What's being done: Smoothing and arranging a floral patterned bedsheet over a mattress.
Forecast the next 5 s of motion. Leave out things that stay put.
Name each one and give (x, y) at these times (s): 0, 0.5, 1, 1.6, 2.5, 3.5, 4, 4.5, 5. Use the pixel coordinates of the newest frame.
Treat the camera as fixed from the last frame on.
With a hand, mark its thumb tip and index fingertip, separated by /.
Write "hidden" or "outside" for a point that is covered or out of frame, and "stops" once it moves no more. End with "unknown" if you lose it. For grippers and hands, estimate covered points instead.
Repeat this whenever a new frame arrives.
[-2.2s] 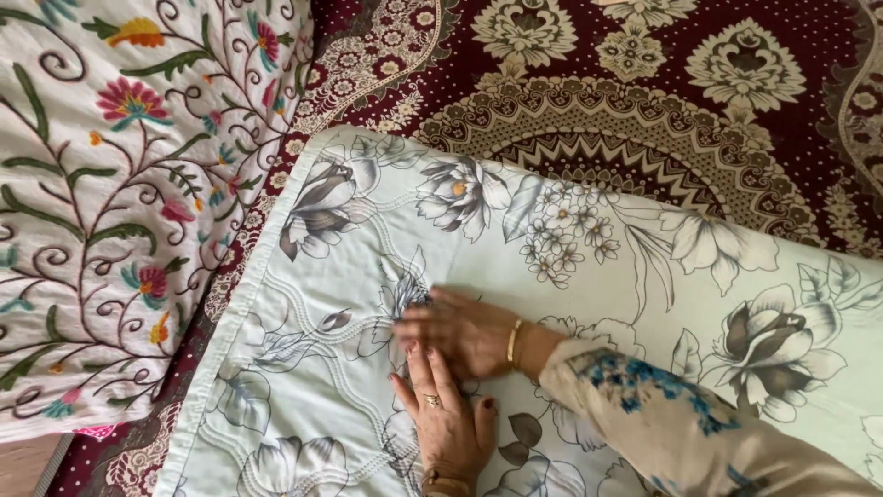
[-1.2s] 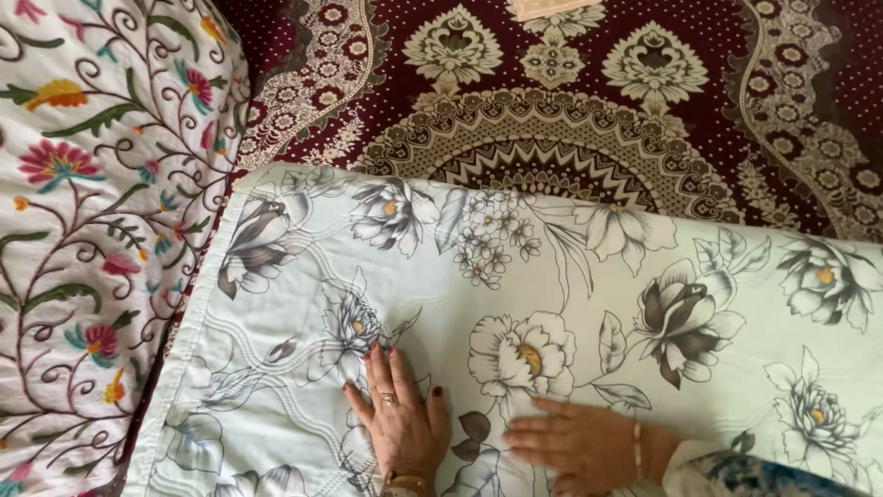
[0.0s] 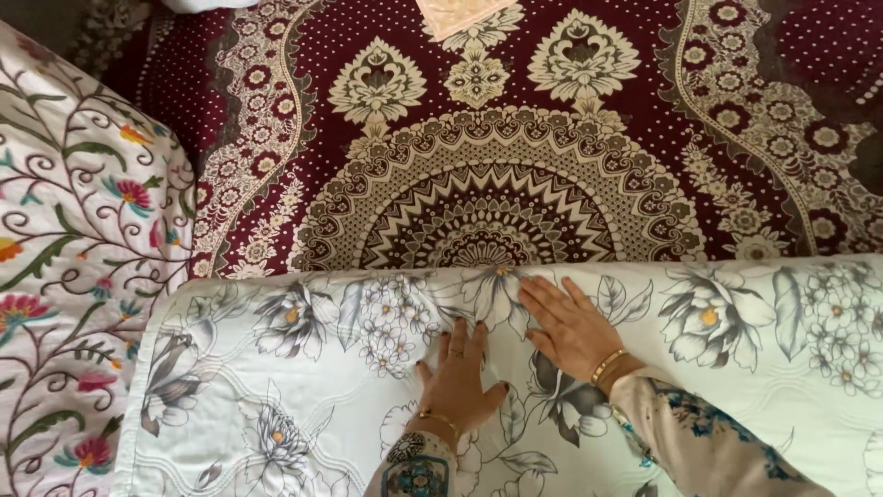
left hand: (502, 389)/(475, 323) (505, 394)/(479, 322) (518, 341)/(512, 291) (507, 346)/(505, 294) (501, 336)/(507, 292) (615, 373)/(627, 322) (611, 371)/(625, 322) (635, 369)/(642, 321) (757, 371)/(770, 313)
right hand: (530, 334)/(521, 291) (529, 328)/(521, 285) (518, 317)/(524, 273) (650, 487)/outside (508, 311)/(541, 282) (726, 430)/(788, 453) (747, 441)/(809, 460) (745, 426)/(798, 421) (837, 469)/(856, 483)

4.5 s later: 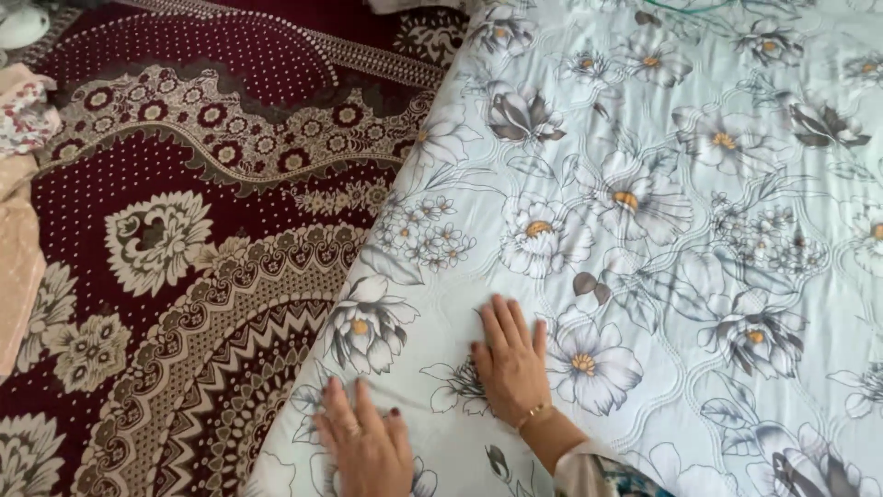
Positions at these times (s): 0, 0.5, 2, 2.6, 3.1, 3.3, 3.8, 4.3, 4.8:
left hand: (395, 407)/(355, 378) (436, 306)/(394, 273) (428, 310)/(393, 275) (430, 308)/(395, 273) (482, 243)/(455, 210) (477, 242)/(445, 208) (478, 243)/(445, 209) (476, 244)/(443, 210) (465, 249)/(440, 213)
right hand: (474, 341)/(483, 300) (538, 278)/(553, 269) (537, 253)/(560, 227) (504, 276)/(521, 242) (501, 279)/(515, 247) (510, 277)/(524, 243) (461, 174)/(474, 143) (458, 182)/(460, 149) (467, 217)/(457, 194)

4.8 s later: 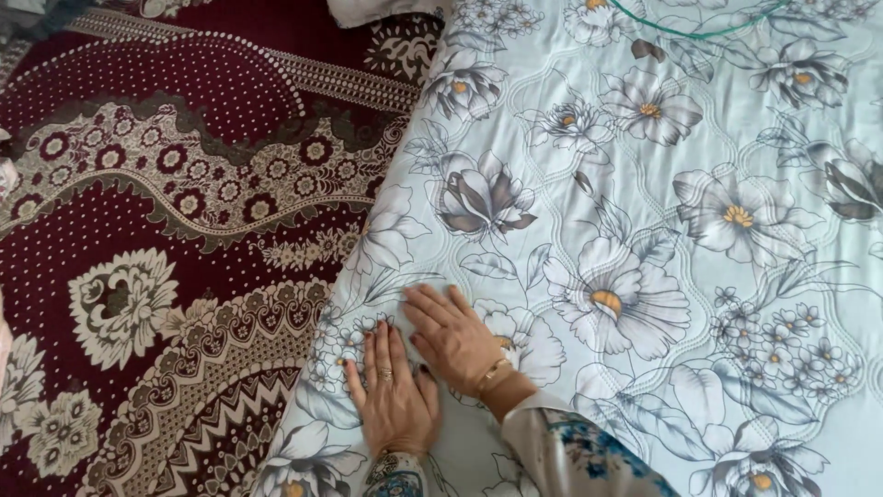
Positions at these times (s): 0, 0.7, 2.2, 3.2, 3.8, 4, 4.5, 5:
left hand: (418, 372)/(388, 329) (421, 370)/(389, 328) (472, 227)/(464, 190) (465, 183)/(451, 151) (439, 184)/(412, 151) (441, 181)/(414, 149) (443, 189)/(410, 160) (444, 199)/(409, 165)
right hand: (417, 340)/(407, 306) (527, 341)/(536, 299) (555, 359)/(560, 322) (568, 332)/(581, 300) (456, 199)/(460, 163) (569, 217)/(603, 199) (467, 125)/(483, 95) (398, 105)/(396, 82)

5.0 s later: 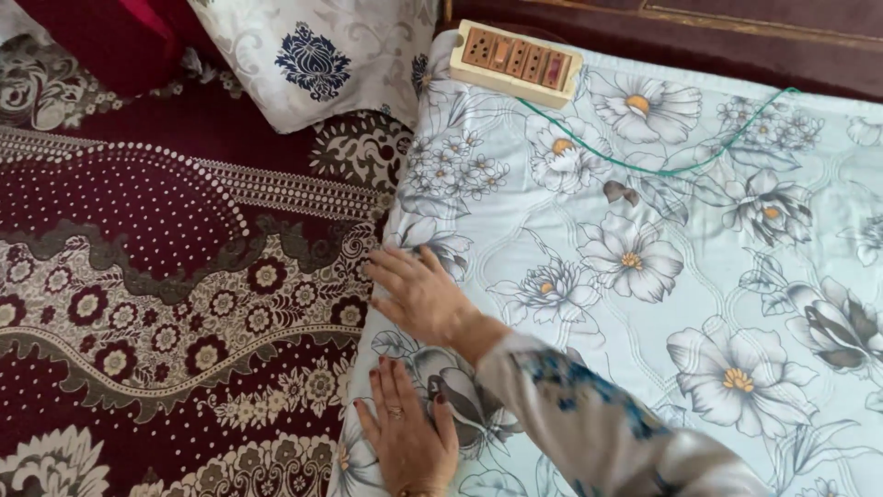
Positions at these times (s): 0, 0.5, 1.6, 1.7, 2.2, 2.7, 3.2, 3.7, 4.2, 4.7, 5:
cream and brown power strip with green cord: (515, 64) (515, 64) (515, 64) (515, 64) (515, 64) (515, 64) (515, 64) (506, 42) stops
left hand: (442, 400)/(396, 365) (432, 400)/(389, 363) (431, 398)/(392, 362) (435, 368)/(394, 339) (495, 235)/(464, 208) stops
right hand: (376, 305)/(369, 268) (414, 238)/(406, 212) (500, 274)/(494, 234) (500, 274)/(495, 234) (508, 276)/(496, 235) (523, 182)/(505, 154) (462, 131)/(454, 100) (480, 111)/(468, 97) (522, 118)/(518, 87) (560, 178)/(546, 151) (558, 284)/(528, 240)

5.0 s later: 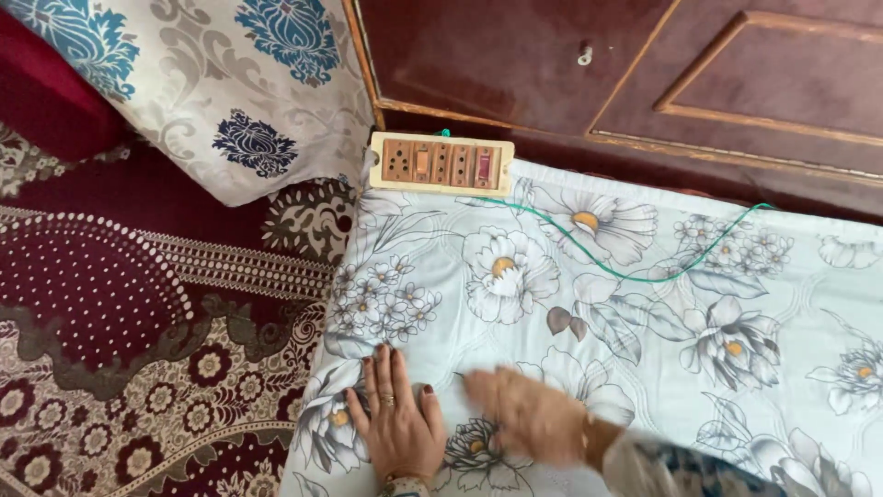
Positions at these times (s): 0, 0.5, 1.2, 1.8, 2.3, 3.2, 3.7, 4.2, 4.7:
left hand: (424, 386)/(391, 350) (424, 386)/(391, 348) (419, 383)/(388, 350) (576, 360)/(548, 321) stops
right hand: (497, 439)/(464, 386) (530, 456)/(497, 404) (589, 403)/(583, 359) (600, 400)/(589, 353) (655, 260)/(648, 225) (667, 321)/(645, 282) (693, 403)/(670, 360) outside/(654, 457) outside/(675, 462)

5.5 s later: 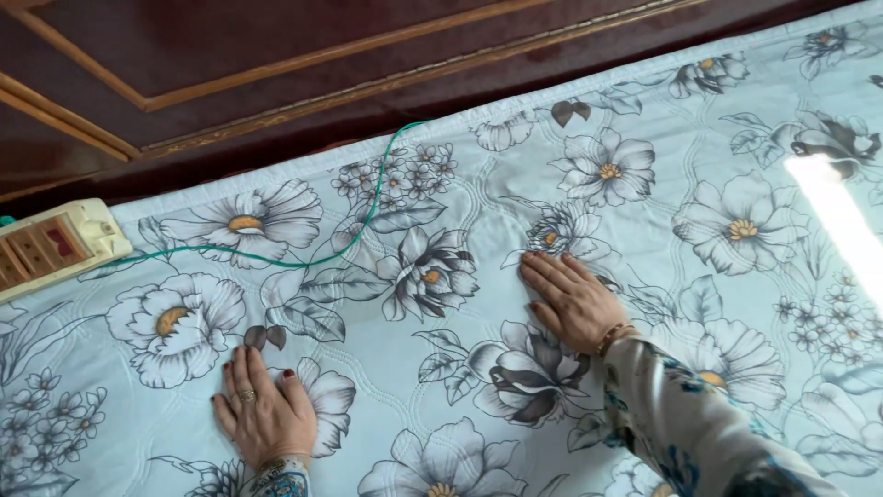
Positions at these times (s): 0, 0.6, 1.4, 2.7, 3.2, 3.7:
left hand: (286, 373)/(248, 349) (500, 274)/(467, 240) (499, 274)/(464, 241) (500, 275)/(468, 243) (500, 275)/(467, 242) (527, 274)/(500, 236)
right hand: (533, 306)/(524, 264) (537, 303)/(524, 262) (495, 170)/(489, 137) (623, 276)/(623, 229) (689, 267)/(695, 225) (697, 266)/(702, 225)

